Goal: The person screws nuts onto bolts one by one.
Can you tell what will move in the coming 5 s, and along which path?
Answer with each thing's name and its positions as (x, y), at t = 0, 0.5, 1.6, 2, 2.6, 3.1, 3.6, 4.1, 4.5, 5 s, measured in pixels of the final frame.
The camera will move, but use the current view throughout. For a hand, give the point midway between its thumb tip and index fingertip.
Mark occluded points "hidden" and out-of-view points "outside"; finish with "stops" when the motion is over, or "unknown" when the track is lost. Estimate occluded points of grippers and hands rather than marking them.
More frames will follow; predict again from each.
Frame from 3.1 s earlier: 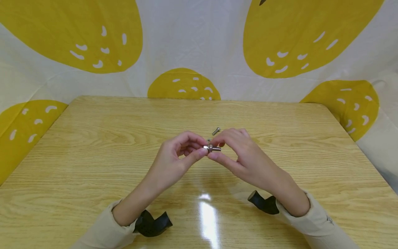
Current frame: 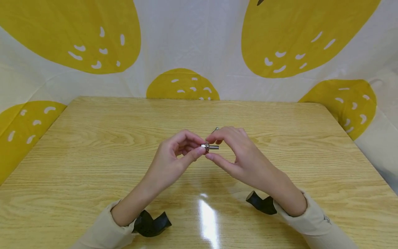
medium silver bolt: (211, 147) (211, 148) (211, 147) (207, 147) (211, 147) (211, 147) (210, 147) (187, 128) (166, 131) (163, 143)
medium silver hex nut: (207, 147) (208, 147) (207, 147) (208, 146) (207, 147) (207, 147) (206, 147) (185, 129) (164, 131) (161, 143)
left hand: (205, 149) (205, 149) (204, 148) (205, 149) (204, 148) (205, 149) (203, 148) (181, 130) (161, 131) (157, 143)

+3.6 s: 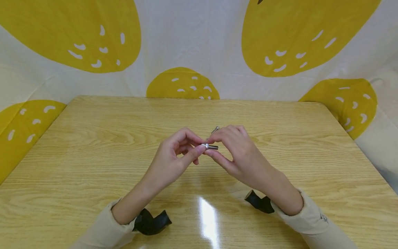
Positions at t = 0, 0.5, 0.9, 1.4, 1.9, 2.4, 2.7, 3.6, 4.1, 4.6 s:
medium silver bolt: (210, 147) (188, 127) (166, 130) (163, 142) (163, 142) hidden hidden hidden hidden hidden
medium silver hex nut: (206, 146) (185, 128) (164, 130) (161, 142) (161, 142) hidden hidden hidden hidden hidden
small silver bolt: (215, 129) (215, 129) (215, 129) (215, 129) (215, 129) (215, 129) (215, 129) (212, 135) (208, 137) (205, 136)
left hand: (204, 147) (181, 129) (161, 130) (157, 142) (159, 137) (199, 128) (211, 127) (213, 132) (207, 132) (203, 130)
right hand: (206, 150) (209, 145) (208, 145) (208, 145) (211, 145) (214, 144) stops

